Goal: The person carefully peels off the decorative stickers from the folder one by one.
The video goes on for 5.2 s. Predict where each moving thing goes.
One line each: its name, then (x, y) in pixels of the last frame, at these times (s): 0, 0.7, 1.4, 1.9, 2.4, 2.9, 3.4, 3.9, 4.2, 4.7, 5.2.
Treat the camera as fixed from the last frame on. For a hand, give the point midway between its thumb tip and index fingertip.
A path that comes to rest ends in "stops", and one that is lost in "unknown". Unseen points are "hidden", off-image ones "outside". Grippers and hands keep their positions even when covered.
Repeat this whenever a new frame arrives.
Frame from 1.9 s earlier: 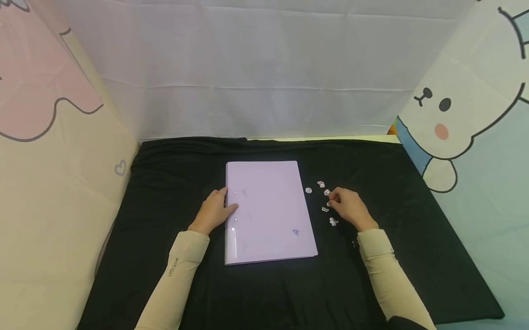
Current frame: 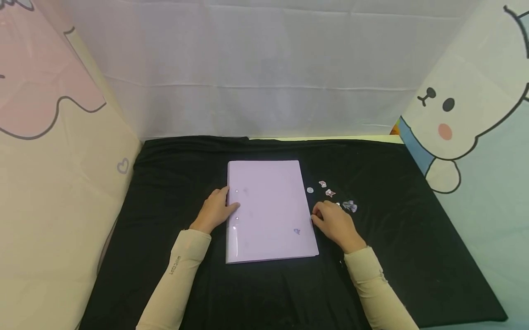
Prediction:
bluish purple sticker: (297, 231) (296, 230) hidden hidden (328, 231) hidden hidden hidden hidden hidden hidden
left hand: (232, 195) (231, 196) (231, 196) (231, 195) (231, 195) (231, 195) (231, 195) (230, 196) (230, 194) (231, 190) (236, 181)
right hand: (313, 216) (297, 232) (302, 228) (329, 231) (332, 233) (324, 227) (299, 210) (292, 206) (292, 206) (293, 206) (289, 203)

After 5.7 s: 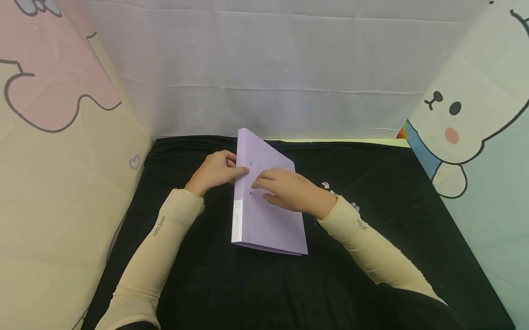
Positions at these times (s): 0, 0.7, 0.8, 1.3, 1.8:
lavender folder: (269, 197) (268, 197) (268, 196) (267, 188) (261, 182)
left hand: (242, 167) (243, 163) (243, 161) (237, 181) (251, 221)
right hand: (259, 194) (242, 201) (243, 200) (253, 189) (256, 173)

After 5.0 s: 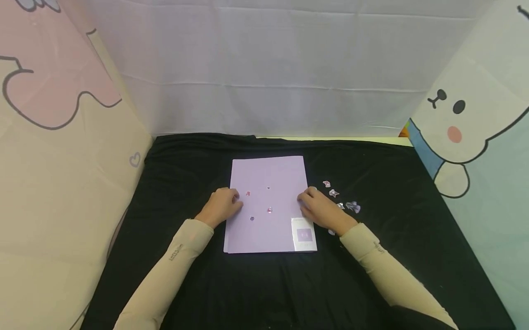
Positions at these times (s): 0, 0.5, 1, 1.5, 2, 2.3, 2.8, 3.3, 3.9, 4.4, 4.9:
red and pink sticker: (248, 193) (247, 193) (247, 192) (210, 190) (206, 190) stops
left hand: (239, 201) (247, 193) (242, 191) (206, 190) (201, 192) (204, 188) (235, 187) (261, 189) (265, 191) stops

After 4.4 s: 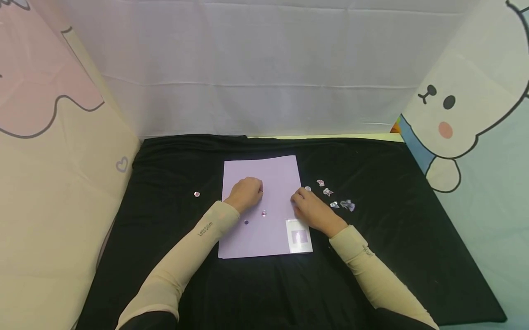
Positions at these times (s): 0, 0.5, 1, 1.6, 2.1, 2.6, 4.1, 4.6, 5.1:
tiny dark-centered sticker: hidden hidden hidden (265, 191) hidden hidden (176, 206) stops
left hand: (259, 192) (258, 193) (261, 194) (263, 191) (262, 191) (243, 191) (178, 210) (177, 207) (220, 201)

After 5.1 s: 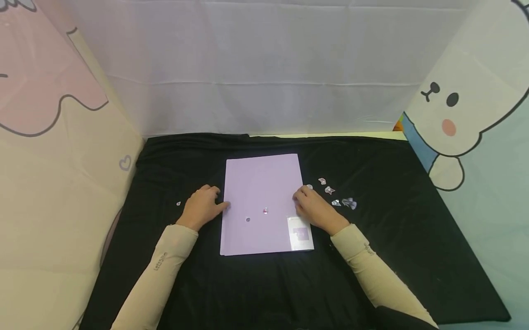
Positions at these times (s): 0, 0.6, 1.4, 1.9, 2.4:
left hand: (222, 199) (260, 209) stops

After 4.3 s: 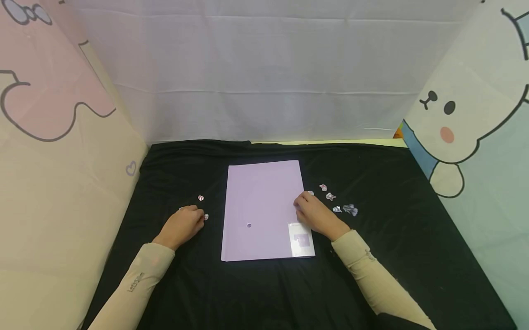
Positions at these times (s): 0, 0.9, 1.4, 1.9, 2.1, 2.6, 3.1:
round purple sticker: (249, 225) (249, 225) (249, 225) (250, 224) (250, 225) (231, 224) (208, 228)
left hand: (201, 219) (221, 214) (247, 220) (246, 223) (245, 223) (226, 224) (203, 229)

